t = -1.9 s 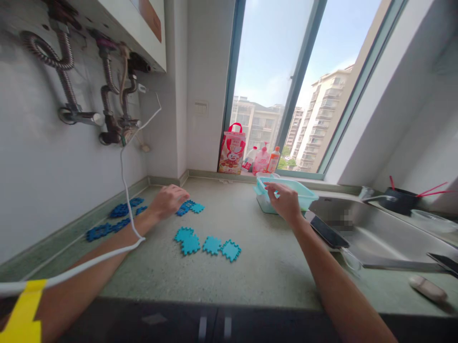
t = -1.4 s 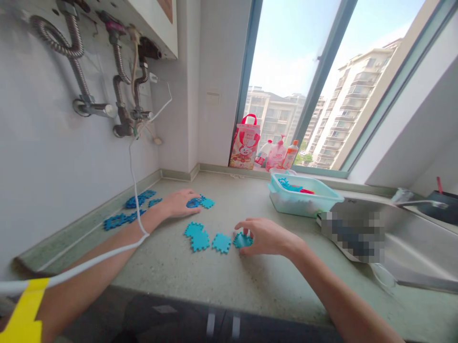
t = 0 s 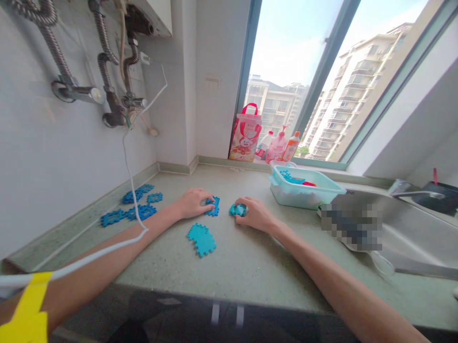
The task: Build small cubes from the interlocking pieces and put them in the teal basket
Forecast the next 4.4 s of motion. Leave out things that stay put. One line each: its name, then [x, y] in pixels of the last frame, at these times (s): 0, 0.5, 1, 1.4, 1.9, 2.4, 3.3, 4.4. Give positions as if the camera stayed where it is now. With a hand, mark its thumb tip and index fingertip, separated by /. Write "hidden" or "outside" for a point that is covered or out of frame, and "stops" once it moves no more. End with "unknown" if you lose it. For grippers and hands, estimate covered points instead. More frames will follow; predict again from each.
teal solid square piece: [238, 211] [205, 248] [234, 221] [244, 214] [239, 208] [243, 205] hidden hidden
overlapping teal square pieces: [201, 239] [198, 241] [235, 221] [245, 213] [241, 208] [248, 206] hidden hidden
small stack of blue pieces: [212, 206] [207, 200] [209, 200] [205, 199] stops
bunch of blue frame pieces: [132, 208] [132, 208] [132, 208] [132, 208] [132, 208] [132, 208] [141, 206] [170, 208]
left hand: [214, 208]/[215, 203] [209, 200]/[209, 197] [212, 205]/[209, 198] [208, 203]/[206, 195] [208, 200]/[204, 178] [205, 204]/[199, 186] [150, 209]/[153, 192] [180, 217]/[180, 198]
right hand: [237, 218]/[234, 209] [208, 259]/[197, 248] [241, 232]/[230, 219] [250, 223]/[242, 213] [237, 213]/[235, 202] [245, 213]/[237, 206] [293, 178]/[296, 178] [195, 203]/[192, 194]

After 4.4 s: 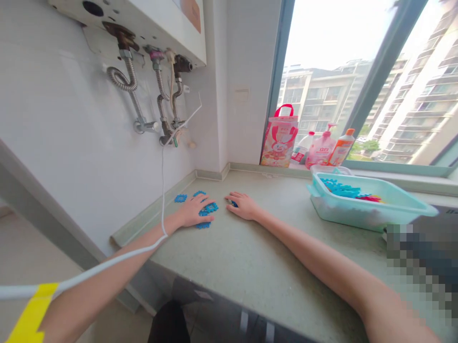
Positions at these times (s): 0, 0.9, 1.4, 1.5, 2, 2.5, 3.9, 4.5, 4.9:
small stack of blue pieces: [234, 203] [285, 225] [289, 223] [289, 223] [291, 227] [293, 227] [268, 213] [273, 216] [287, 202]
bunch of blue frame pieces: [205, 211] [263, 231] [260, 242] stops
blue square frame piece: hidden hidden hidden hidden [244, 223] [244, 223] [239, 208] stops
left hand: [213, 220]/[214, 202] [274, 254]/[282, 223] [263, 218]/[272, 202] [261, 212]/[266, 201] [231, 196]/[229, 200] [215, 198]/[213, 197] [240, 214]/[245, 207] [243, 214]/[250, 206] [246, 214]/[251, 204]
right hand: [226, 208]/[224, 199] [278, 227]/[274, 213] [280, 225]/[278, 216] [280, 225]/[279, 216] [287, 225]/[283, 220] [287, 224]/[286, 222] [262, 220]/[262, 208] [266, 220]/[269, 214] [282, 203]/[284, 199]

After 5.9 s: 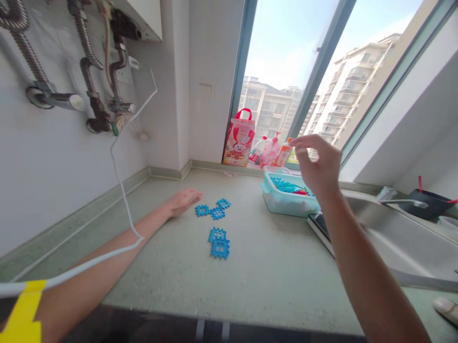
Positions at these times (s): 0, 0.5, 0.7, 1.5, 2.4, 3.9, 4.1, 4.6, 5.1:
blue square frame piece: [154, 235] [154, 235] [154, 235] [182, 239] [165, 257] [247, 260] [268, 258] [318, 168] hidden
blue square frame piece: [223, 204] [223, 204] [235, 212] [229, 211] [220, 215] hidden hidden hidden hidden
left hand: [200, 196]/[202, 197] [205, 198]/[206, 200] [206, 217]/[208, 207] [172, 235]/[178, 227] [172, 243]/[176, 228] [229, 250]/[236, 237] [230, 242]/[238, 230] [314, 174]/[305, 171] [252, 175]/[247, 173]
right hand: [291, 153]/[283, 149] [227, 225]/[221, 208] [233, 222]/[230, 206] [228, 217]/[224, 206] [217, 221]/[216, 213] [287, 195]/[282, 195] [262, 212]/[257, 213] [256, 215]/[252, 216] [256, 216]/[253, 217]

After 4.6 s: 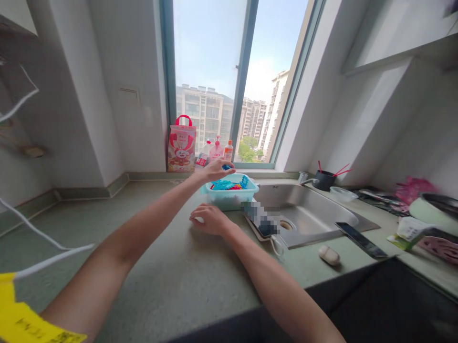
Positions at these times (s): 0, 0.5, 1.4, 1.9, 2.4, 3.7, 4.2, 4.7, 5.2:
teal plastic basket: [230, 191] [230, 191] [230, 191] [230, 191] [230, 191] [229, 199] [194, 198] [205, 213] [205, 213]
left hand: [237, 172]/[234, 170] [191, 181]/[190, 179] [125, 232]/[123, 227] [121, 222]/[119, 229] [135, 210]/[136, 213] [128, 207]/[133, 211] [128, 204]/[128, 210] [162, 194]/[167, 202] [160, 195]/[165, 205]
right hand: [193, 220]/[190, 223] [193, 222]/[192, 223] [173, 216]/[175, 213] [186, 213]/[185, 217] [189, 200]/[190, 201] [195, 195]/[201, 189] [170, 210]/[169, 207] [164, 211]/[164, 210] [155, 227]/[156, 228]

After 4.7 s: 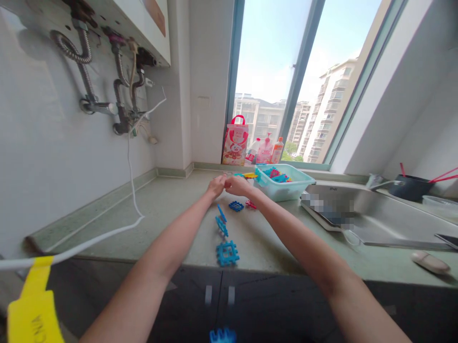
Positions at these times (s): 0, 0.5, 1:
right hand: [229, 189]/[228, 189] [230, 196]/[228, 198] [218, 266]/[201, 247]

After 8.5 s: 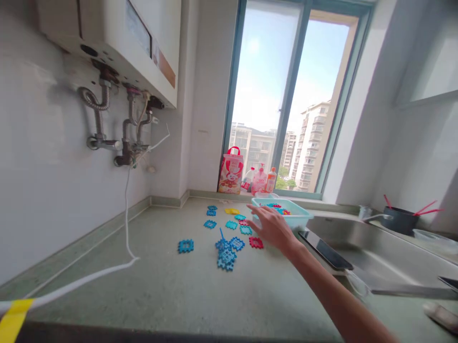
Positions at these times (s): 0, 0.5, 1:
teal plastic basket: [283, 212] [279, 208] [260, 214]
right hand: [250, 215]/[248, 203] [265, 215]/[272, 214] [261, 219]/[264, 212]

